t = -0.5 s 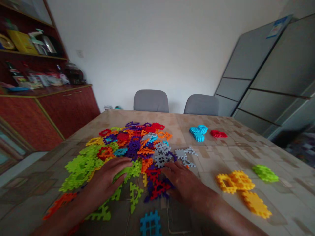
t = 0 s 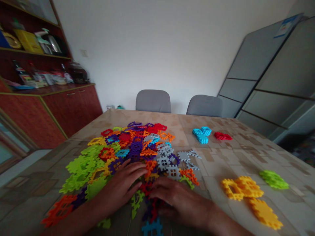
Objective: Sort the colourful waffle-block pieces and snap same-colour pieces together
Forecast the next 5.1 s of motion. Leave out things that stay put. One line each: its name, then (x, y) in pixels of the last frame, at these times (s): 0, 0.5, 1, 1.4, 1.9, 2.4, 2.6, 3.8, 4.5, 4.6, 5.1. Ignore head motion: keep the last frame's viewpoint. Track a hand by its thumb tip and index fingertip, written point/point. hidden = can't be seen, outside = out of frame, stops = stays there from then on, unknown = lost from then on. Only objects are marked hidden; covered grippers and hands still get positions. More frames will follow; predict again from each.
orange triangular waffle piece: (151, 168) (151, 167) (148, 174) (150, 184) (154, 184) (166, 183) (168, 193) (190, 224) stops
orange triangular waffle piece: hidden hidden hidden (151, 177) (152, 177) (150, 177) (149, 179) (187, 213) (190, 224) (191, 225) (188, 222)
left hand: (139, 179)/(149, 172) (147, 176)/(153, 161) (142, 175)/(150, 167) (146, 186)/(147, 185) (148, 186)/(146, 189) (142, 178)/(152, 169) (142, 178)/(153, 171) (173, 218)/(194, 205) (183, 226)/(196, 196) outside/(195, 205) (186, 234)/(199, 214)
right hand: (158, 211)/(149, 202) (159, 191)/(152, 191) (161, 186)/(156, 190) (160, 193)/(158, 190) (165, 194)/(160, 189) (179, 189)/(175, 188) (182, 198)/(178, 197) (202, 201)/(198, 201) (202, 201)/(201, 210) (200, 191)/(197, 195) (196, 185)/(187, 173)

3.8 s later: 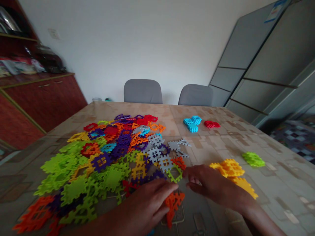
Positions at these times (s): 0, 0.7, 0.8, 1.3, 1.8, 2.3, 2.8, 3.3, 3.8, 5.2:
orange triangular waffle piece: (174, 199) (177, 208) (178, 209) (175, 206) stops
orange triangular waffle piece: (179, 163) (179, 163) (179, 163) (179, 162) (184, 159) (171, 174) (171, 190) (176, 203) (174, 205) (172, 204)
left hand: (161, 205)/(181, 190) (171, 209)/(184, 182) (177, 226)/(182, 190) (175, 216)/(186, 197) (173, 213)/(183, 192) (161, 178)/(163, 161) (166, 181)/(170, 173) (163, 181)/(170, 170) (141, 195)/(150, 192) (108, 154)/(116, 146)
right hand: (190, 185)/(186, 186) (190, 185)/(189, 193) (189, 176)/(186, 180) (185, 171)/(177, 161) (193, 166)/(187, 163) (182, 177)/(181, 174) (180, 196)/(184, 193) (190, 217)/(175, 200) (181, 210)/(169, 201) (182, 210)/(169, 201)

